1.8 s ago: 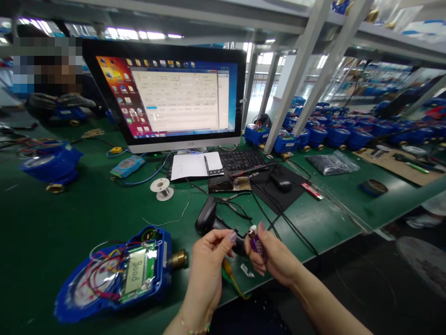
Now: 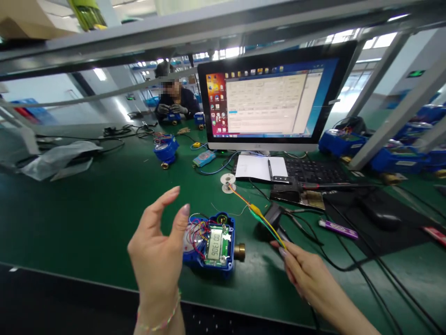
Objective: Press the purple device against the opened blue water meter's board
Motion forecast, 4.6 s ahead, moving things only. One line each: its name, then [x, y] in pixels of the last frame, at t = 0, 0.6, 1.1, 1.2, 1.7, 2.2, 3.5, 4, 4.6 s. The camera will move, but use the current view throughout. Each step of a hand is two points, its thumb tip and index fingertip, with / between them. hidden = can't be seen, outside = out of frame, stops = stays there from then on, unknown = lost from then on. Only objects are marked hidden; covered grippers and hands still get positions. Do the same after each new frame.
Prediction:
purple lighter: [339, 229] [339, 229] [332, 225] [330, 224] [323, 221] [258, 261] [221, 248] [238, 270] [266, 297]
opened blue water meter with display: [208, 244] [208, 244] [208, 244] [208, 244] [206, 245] [215, 251] [206, 249] [208, 249] [212, 251]
test cable with yellow and green clips: [256, 213] [241, 222] [236, 218] stops
left hand: [192, 208]/[180, 196] [177, 222]/[177, 215] [191, 214]/[190, 214] [193, 216]/[189, 223] [195, 235]/[185, 219] [205, 262]/[200, 253] [200, 257]/[203, 264] [200, 258]/[202, 256] [205, 262]/[202, 264]
right hand: [278, 250]/[269, 250] [257, 245]/[259, 244] [300, 220]/[299, 217] [318, 222]/[316, 217] [301, 222]/[302, 219] [246, 277]/[243, 230] [221, 250]/[217, 257] [229, 268]/[216, 256] [243, 296]/[235, 266]

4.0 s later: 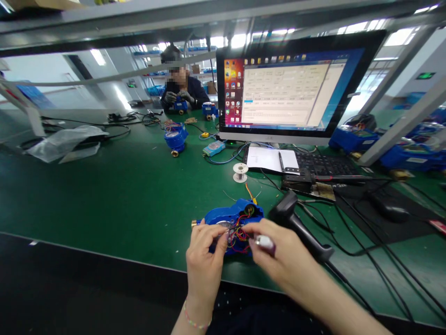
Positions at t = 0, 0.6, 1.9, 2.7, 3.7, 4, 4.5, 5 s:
purple lighter: [266, 245] [296, 267] [247, 260] [247, 260] [248, 254] stops
right hand: [256, 243]/[242, 233] [273, 267]/[263, 241] [240, 239]/[248, 268] [241, 238]/[249, 268] [245, 234]/[250, 264] [245, 234]/[249, 262] [244, 233]/[248, 260] [247, 229]/[249, 263]

